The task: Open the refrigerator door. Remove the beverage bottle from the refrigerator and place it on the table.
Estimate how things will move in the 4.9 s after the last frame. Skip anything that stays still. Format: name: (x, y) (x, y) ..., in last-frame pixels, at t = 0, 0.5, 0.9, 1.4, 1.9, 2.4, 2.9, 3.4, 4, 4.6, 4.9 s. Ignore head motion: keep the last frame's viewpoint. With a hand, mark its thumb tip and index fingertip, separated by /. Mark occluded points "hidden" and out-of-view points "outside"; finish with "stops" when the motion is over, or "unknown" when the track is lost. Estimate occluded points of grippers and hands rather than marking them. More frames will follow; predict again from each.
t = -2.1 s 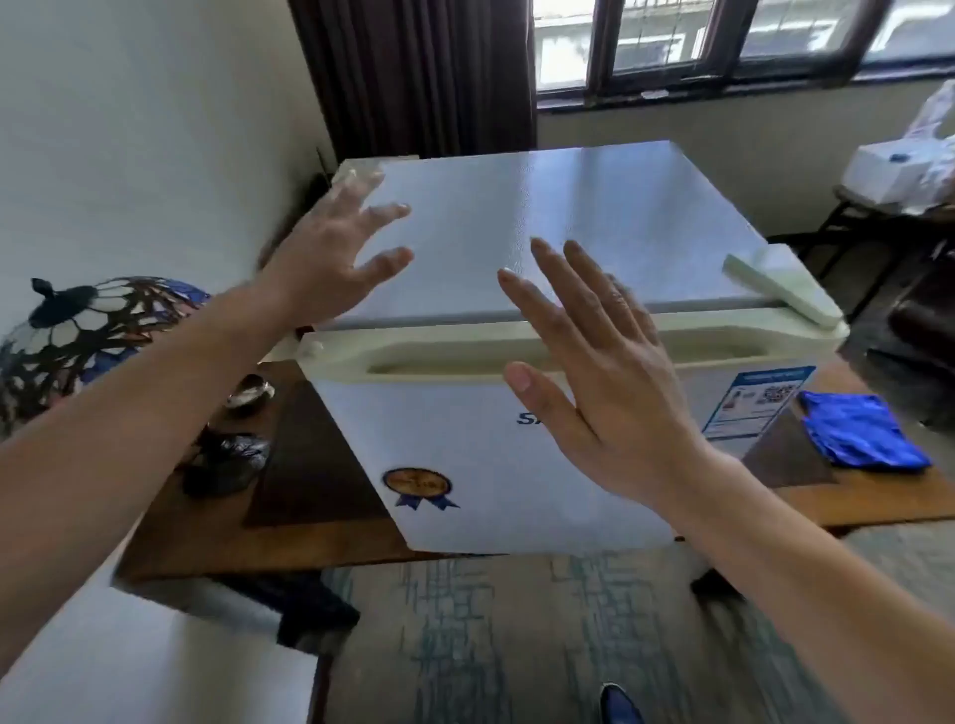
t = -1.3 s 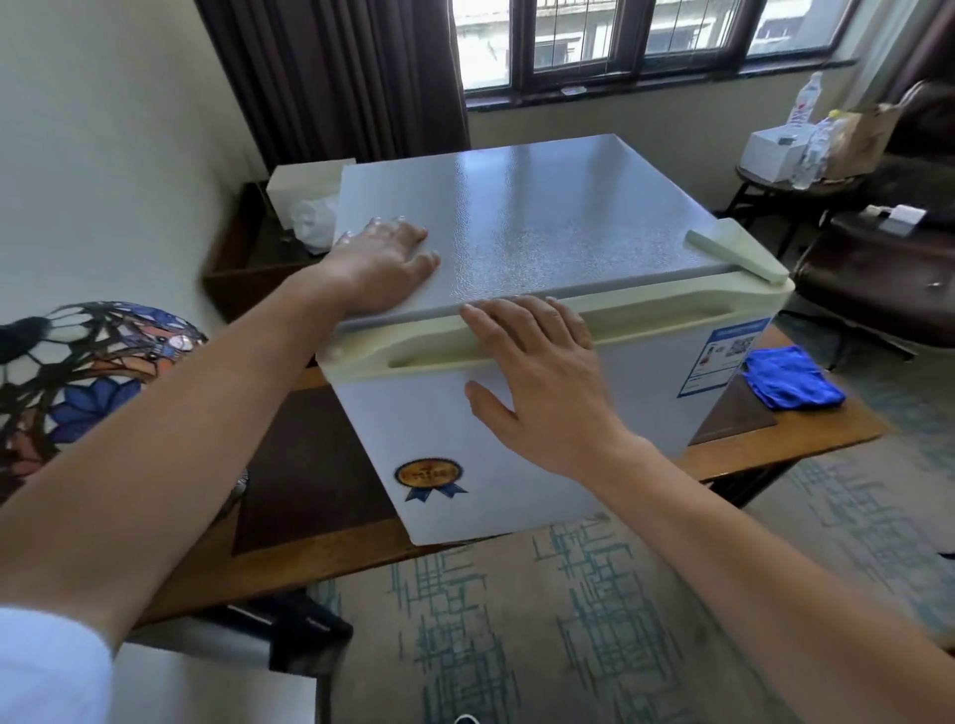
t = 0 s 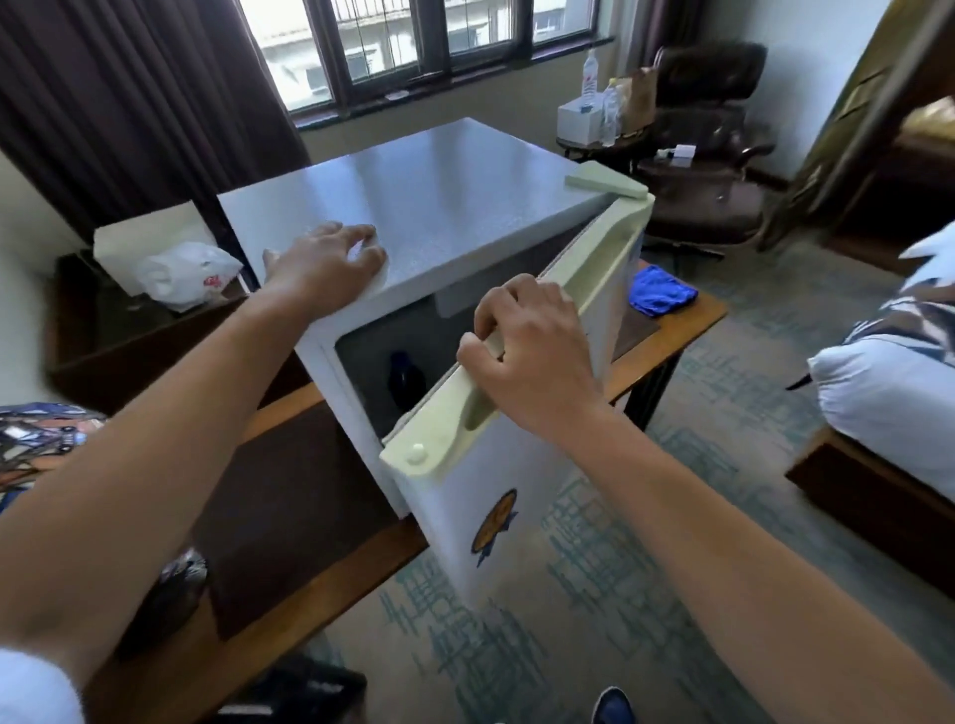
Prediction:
white mini fridge door: (540, 403) (641, 458) (708, 434) (752, 391) (758, 362) (738, 360) stops
left hand: (379, 245)/(368, 228) (460, 236)/(447, 225) (464, 234)/(453, 225) (464, 234)/(453, 212) (464, 233)/(451, 209) (465, 231)/(457, 221) (445, 378)/(421, 344) (457, 433)/(417, 389) (453, 401)/(412, 368) (434, 383)/(390, 359) (433, 378)/(393, 351)
right hand: (471, 336)/(488, 342) (619, 385)/(646, 304) (746, 377)/(817, 309) (794, 337)/(899, 251) (816, 297)/(907, 216) (756, 292)/(778, 225) (637, 349)/(611, 310) (571, 401)/(563, 345) (527, 367)/(528, 321) (510, 349)/(524, 314) (504, 348)/(521, 314)

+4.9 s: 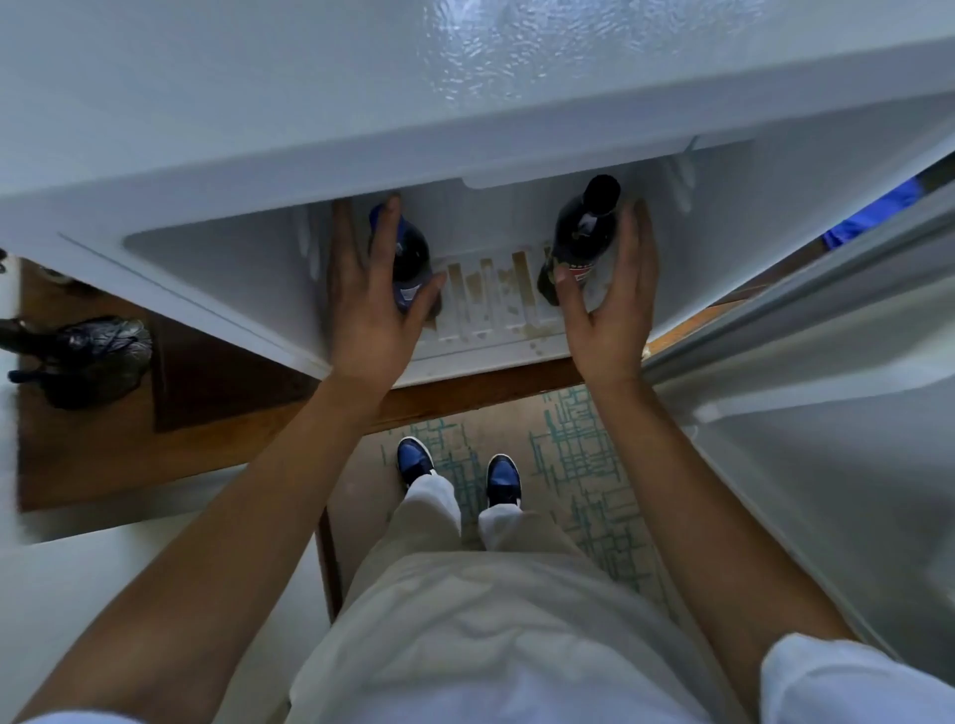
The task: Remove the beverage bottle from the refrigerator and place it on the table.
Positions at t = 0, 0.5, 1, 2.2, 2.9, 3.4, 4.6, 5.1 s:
cola bottle with blue cap: (407, 266) (405, 268) (423, 270) (177, 502) (103, 469) (153, 410) (164, 428) (158, 437)
cola bottle with black cap: (579, 242) (579, 242) (573, 266) (367, 452) (258, 444) (244, 390) (249, 410) (252, 419)
left hand: (433, 270)/(380, 202) (420, 279)/(414, 217) (428, 283)/(442, 235) (166, 545)/outside (76, 498)/outside (127, 439)/(58, 379) (148, 454)/(88, 403) (140, 467)/(77, 417)
right hand: (568, 263)/(628, 213) (561, 249)/(620, 204) (562, 277)/(612, 225) (321, 508)/(306, 371) (193, 493)/(168, 384) (185, 430)/(175, 326) (205, 445)/(189, 375) (213, 455)/(189, 386)

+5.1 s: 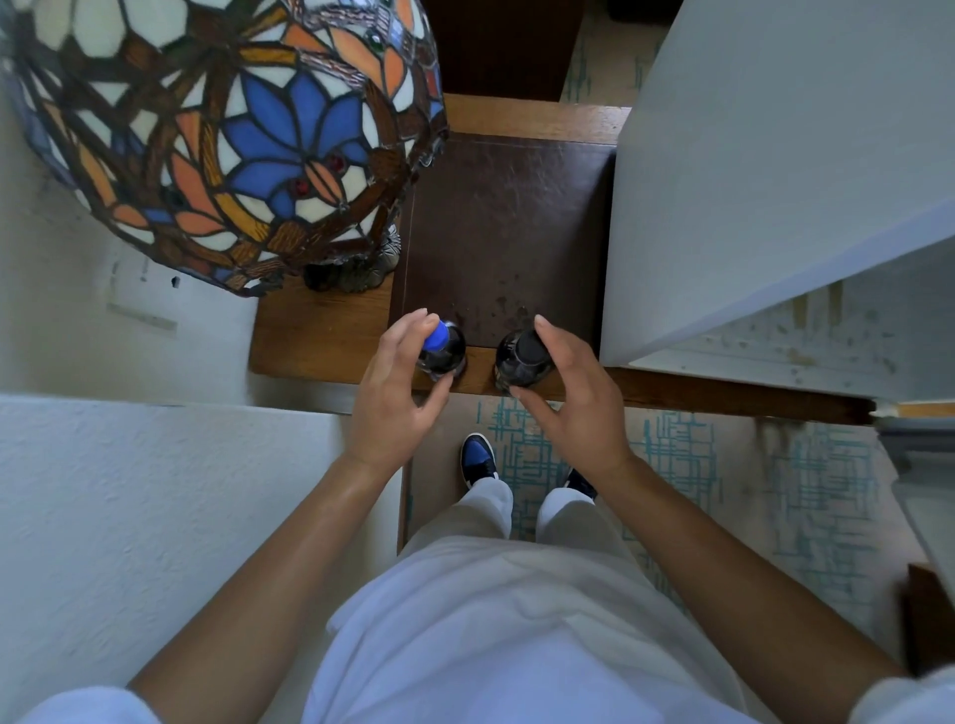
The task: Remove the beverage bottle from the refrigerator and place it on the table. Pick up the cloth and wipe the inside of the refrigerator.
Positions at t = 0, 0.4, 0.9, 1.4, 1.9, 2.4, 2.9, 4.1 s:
left hand: (448, 378)/(429, 315) (447, 378)/(424, 313) (472, 386)/(470, 353) (684, 510)/(677, 458) outside/(897, 707) outside unknown
right hand: (517, 388)/(544, 319) (517, 393)/(548, 320) (622, 400)/(628, 354) outside outside outside unknown

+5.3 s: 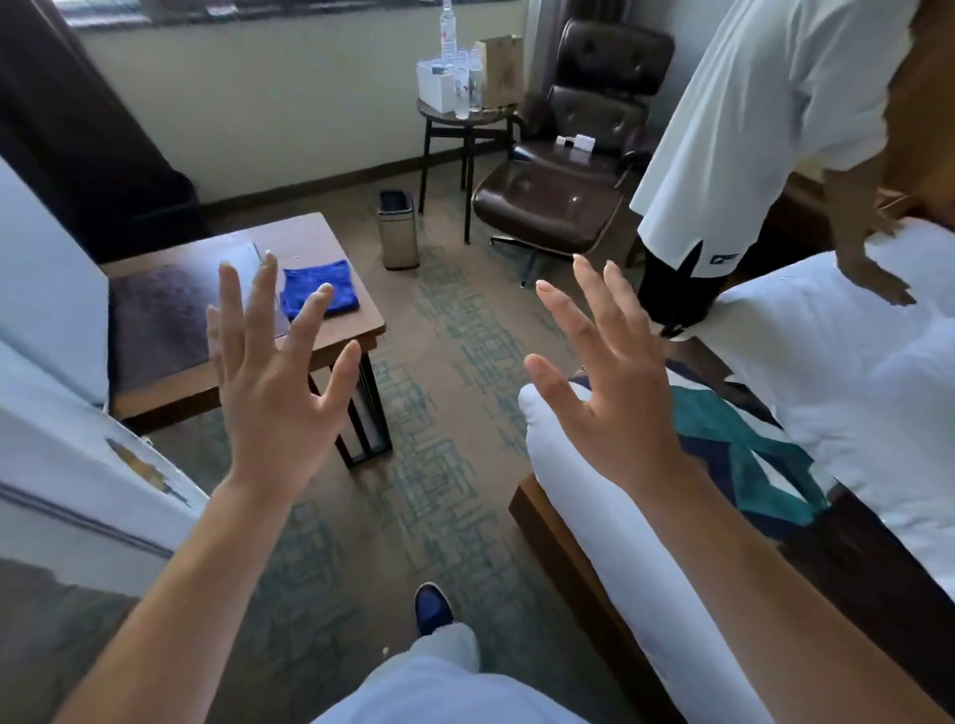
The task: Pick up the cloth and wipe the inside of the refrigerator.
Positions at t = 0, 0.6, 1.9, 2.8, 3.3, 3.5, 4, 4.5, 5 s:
blue cloth: (318, 290) (318, 290) (318, 290) (318, 290) (321, 296) (321, 293) (331, 263) (362, 223) (379, 284)
left hand: (346, 337)/(320, 290) (300, 252)/(272, 226) (269, 234)/(249, 222) (301, 281)/(292, 270) (300, 294)/(295, 287) (297, 288)/(298, 284) (300, 264)/(305, 263) (327, 236)/(324, 203) (370, 286)/(368, 287)
right hand: (532, 351)/(545, 287) (441, 218)/(446, 174) (340, 205)/(345, 188) (329, 279)/(338, 264) (342, 284)/(343, 280) (342, 277)/(344, 276) (362, 256)/(359, 259) (396, 215)/(381, 208) (405, 257)/(390, 245)

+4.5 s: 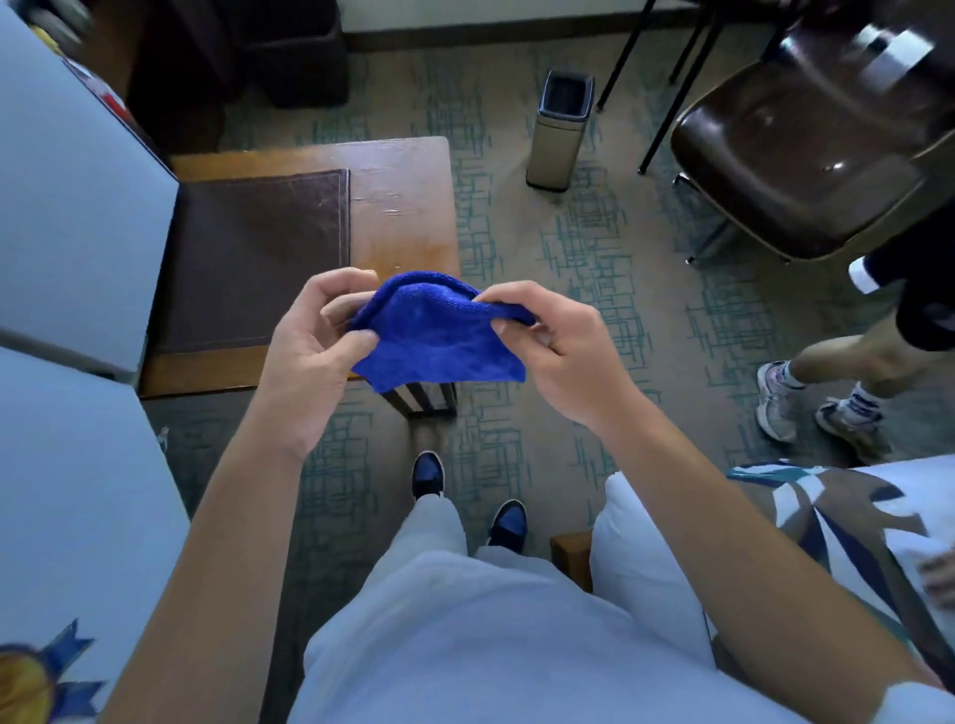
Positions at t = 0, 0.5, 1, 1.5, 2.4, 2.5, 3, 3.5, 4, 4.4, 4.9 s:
blue cloth: (439, 331) (402, 545) outside outside outside outside hidden outside outside outside outside
left hand: (375, 341)/(381, 290) (385, 546)/(392, 512) outside outside unknown
right hand: (505, 327)/(482, 309) (464, 521)/(438, 507) outside outside outside outside unknown

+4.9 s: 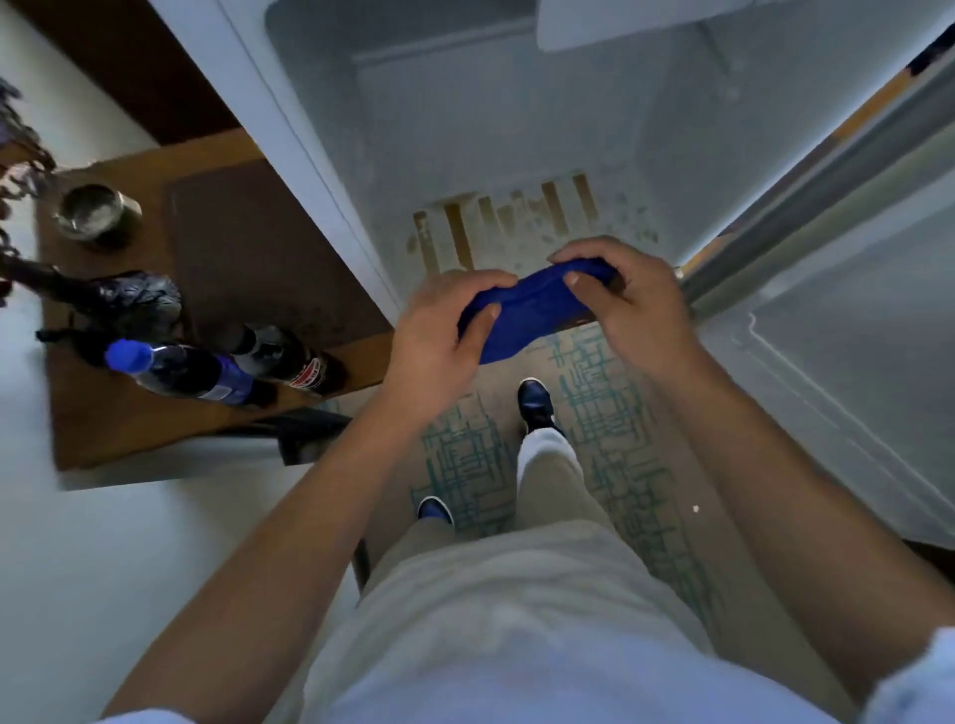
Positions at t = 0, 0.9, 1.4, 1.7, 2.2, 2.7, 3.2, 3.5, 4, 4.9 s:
blue cloth: (530, 309) (553, 261) (546, 229) (535, 233) (525, 239) (565, 237) (586, 222) (541, 216) (523, 267) (524, 234)
left hand: (483, 305)/(500, 282) (512, 251)/(526, 242) (516, 218)/(514, 185) (498, 253)/(496, 212) (381, 272)/(311, 213) (351, 195)/(258, 143) (351, 204)/(285, 130) (346, 207)/(275, 142) (347, 202)/(269, 156) (345, 206)/(269, 159)
right hand: (574, 276)/(553, 261) (582, 234)/(569, 222) (578, 213)/(582, 176) (568, 228)/(568, 190) (521, 263)/(526, 217) (554, 255)/(561, 225) (570, 232)/(586, 202) (518, 226)/(530, 194) (521, 291)/(523, 260) (501, 264)/(510, 231)

